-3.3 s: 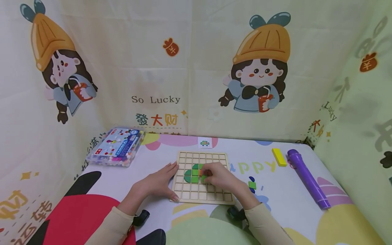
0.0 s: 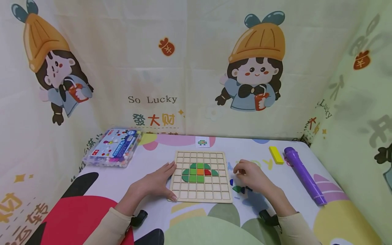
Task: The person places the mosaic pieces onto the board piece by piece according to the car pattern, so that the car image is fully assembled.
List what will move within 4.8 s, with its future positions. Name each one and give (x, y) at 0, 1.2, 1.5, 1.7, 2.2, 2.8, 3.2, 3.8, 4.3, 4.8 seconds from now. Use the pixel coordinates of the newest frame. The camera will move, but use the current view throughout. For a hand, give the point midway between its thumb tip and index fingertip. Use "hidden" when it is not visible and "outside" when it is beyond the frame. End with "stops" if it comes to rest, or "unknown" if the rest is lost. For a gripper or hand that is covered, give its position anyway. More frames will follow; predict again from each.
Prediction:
light green square tile: hidden (248, 181) (247, 182) (245, 180) (230, 177) (211, 178) (208, 177) stops
right hand: (236, 177) (249, 184) (249, 183) (246, 180) (231, 178) (211, 178) (206, 178) (208, 181) (218, 178) (230, 182)

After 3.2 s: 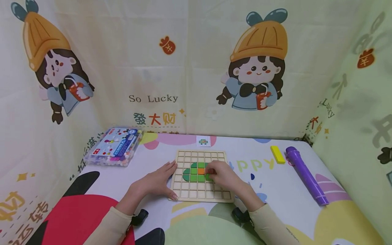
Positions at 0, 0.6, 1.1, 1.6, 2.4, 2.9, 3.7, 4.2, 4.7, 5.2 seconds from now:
dark green quarter-circle tile: (238, 189) (238, 189) (238, 189) (238, 189) (237, 188) (235, 185) (218, 176) (216, 177) stops
right hand: (207, 177) (209, 181) (219, 178) (231, 182) (237, 191) (236, 187) (219, 178) (217, 178) (217, 180) (216, 181)

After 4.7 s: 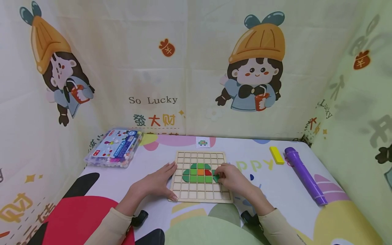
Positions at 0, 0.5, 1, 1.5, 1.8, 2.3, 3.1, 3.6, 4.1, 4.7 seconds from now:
blue semicircle tile: (232, 183) (232, 183) (232, 183) (232, 183) (232, 183) (232, 182) (231, 180) (225, 178) (211, 184) (208, 187)
right hand: (216, 180) (215, 181) (220, 179) (230, 178) (233, 181) (233, 183) (232, 183) (225, 181) (211, 185) (205, 189)

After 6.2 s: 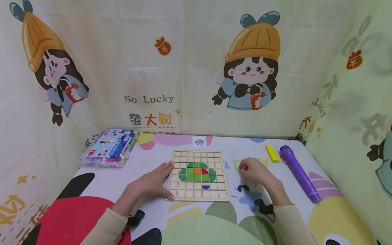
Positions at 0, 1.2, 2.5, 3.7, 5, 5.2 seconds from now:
blue semicircle tile: hidden (240, 176) (217, 179) (205, 183) stops
right hand: (242, 174) (243, 177) (218, 181) (204, 184) (218, 180) (225, 180)

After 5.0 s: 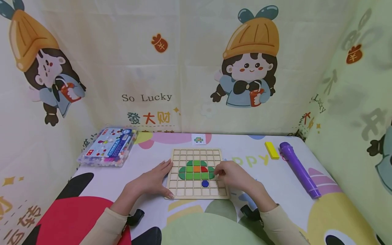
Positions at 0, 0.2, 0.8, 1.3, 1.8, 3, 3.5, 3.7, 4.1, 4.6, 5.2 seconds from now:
blue semicircle tile: (239, 187) (239, 187) (239, 187) (239, 187) (239, 188) (237, 183) (230, 180) (226, 180) (218, 179) (208, 178) (193, 179)
right hand: (218, 178) (224, 178) (238, 184) (238, 187) (239, 187) (238, 184) (231, 183) (227, 183) (219, 182) (209, 181) (194, 182)

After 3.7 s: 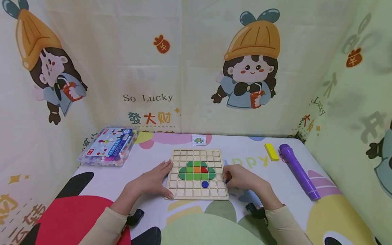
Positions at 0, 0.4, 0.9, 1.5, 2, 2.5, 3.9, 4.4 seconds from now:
blue semicircle tile: (226, 181) (218, 180) (208, 178) (193, 179) (187, 184) stops
right hand: (227, 184) (219, 182) (209, 181) (194, 182) (187, 185) (186, 186) (239, 183) (244, 188)

